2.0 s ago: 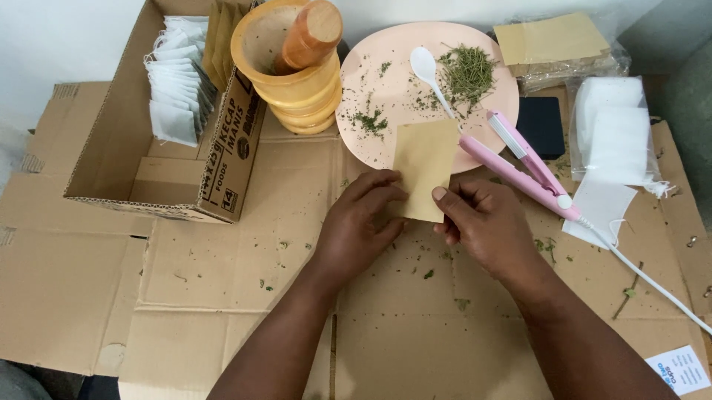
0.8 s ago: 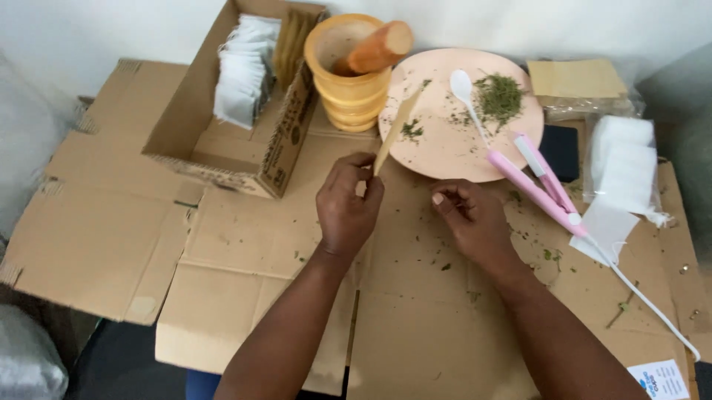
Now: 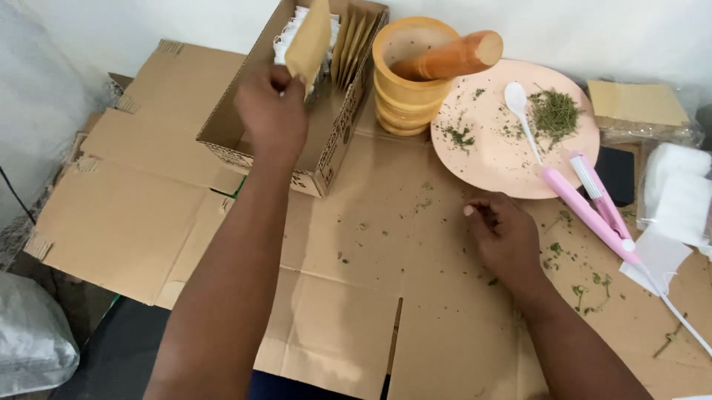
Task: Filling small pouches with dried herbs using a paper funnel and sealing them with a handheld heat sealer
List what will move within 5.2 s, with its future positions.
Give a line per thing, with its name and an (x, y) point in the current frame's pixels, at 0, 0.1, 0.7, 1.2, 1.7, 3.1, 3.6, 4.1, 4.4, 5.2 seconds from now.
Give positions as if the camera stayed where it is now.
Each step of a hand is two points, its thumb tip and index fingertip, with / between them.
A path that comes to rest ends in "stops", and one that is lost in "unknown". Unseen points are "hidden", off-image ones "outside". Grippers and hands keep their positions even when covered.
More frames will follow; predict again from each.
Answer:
brown paper pouch: (310, 42) (313, 32) (327, 25) (329, 24) (331, 33) (331, 36) (336, 28) (342, 19) (341, 18) (337, 46)
left hand: (297, 80)/(288, 87) (303, 66)/(293, 74) (313, 50)/(304, 58) (314, 58)/(309, 60) (324, 64)/(319, 63) (323, 83)/(316, 73) (318, 45)/(323, 22) (321, 61)/(329, 65) (323, 46)/(341, 32) (281, 57)/(285, 50)
right hand: (468, 208)/(467, 203) (468, 211)/(466, 204) (466, 219)/(462, 215) (467, 222)/(464, 217) (467, 222)/(465, 216) (467, 222)/(464, 221) stops

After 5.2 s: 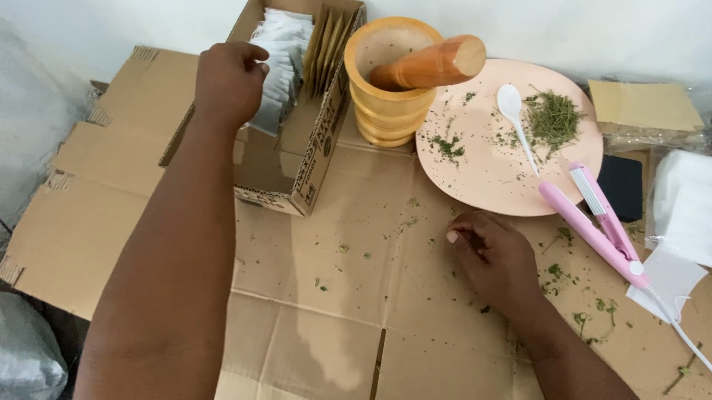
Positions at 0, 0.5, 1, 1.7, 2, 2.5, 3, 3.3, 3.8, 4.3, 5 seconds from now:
white filled tea bag: (265, 116) (265, 116) (254, 106) (259, 107) (258, 108) (254, 102) (244, 76) (293, 101) (455, 210) (480, 231) (476, 220)
left hand: (262, 65)/(265, 58) (259, 117)/(245, 97) (265, 124)/(245, 106) (277, 125)/(251, 120) (275, 127)/(253, 121) (266, 118)/(253, 99) (254, 92)/(240, 64) (303, 113)/(294, 102) (440, 208)/(444, 184) (465, 216)/(474, 194) (452, 208)/(451, 186)
right hand: (453, 233)/(450, 230) (452, 233)/(449, 230) (450, 231)/(447, 228) (453, 233)/(449, 231) (453, 235)/(451, 232) (452, 235)/(450, 231) (457, 236)/(454, 232) (459, 235)/(457, 232) (480, 227)/(479, 221) (496, 221)/(499, 206) (498, 213)/(495, 207)

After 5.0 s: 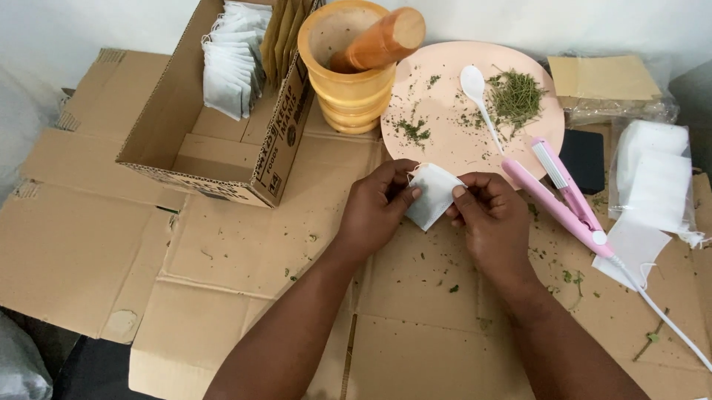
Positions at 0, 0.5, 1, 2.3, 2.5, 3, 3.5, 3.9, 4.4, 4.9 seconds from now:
white filled tea bag: (432, 196) (430, 195) (442, 226) (410, 191) (409, 188) (413, 192) (424, 205) (422, 213) stops
pink heat sealer: (558, 200) (558, 200) (558, 200) (549, 188) (551, 191) (549, 193) (489, 211) (461, 212) (456, 205) (457, 203)
left hand: (415, 189)/(414, 167) (381, 157)/(387, 148) (429, 224)/(434, 185) (404, 188)/(408, 181) (402, 185)/(406, 174) (408, 189)/(410, 182) (418, 200)/(423, 187) (420, 197)/(428, 188) stops
right hand: (460, 190)/(458, 185) (464, 189)/(460, 184) (453, 201)/(450, 201) (543, 196)/(562, 164) (530, 211)/(567, 166) (549, 222)/(565, 189) (494, 240)/(476, 203) (463, 235)/(458, 197) (460, 231)/(460, 191) (459, 227)/(457, 193)

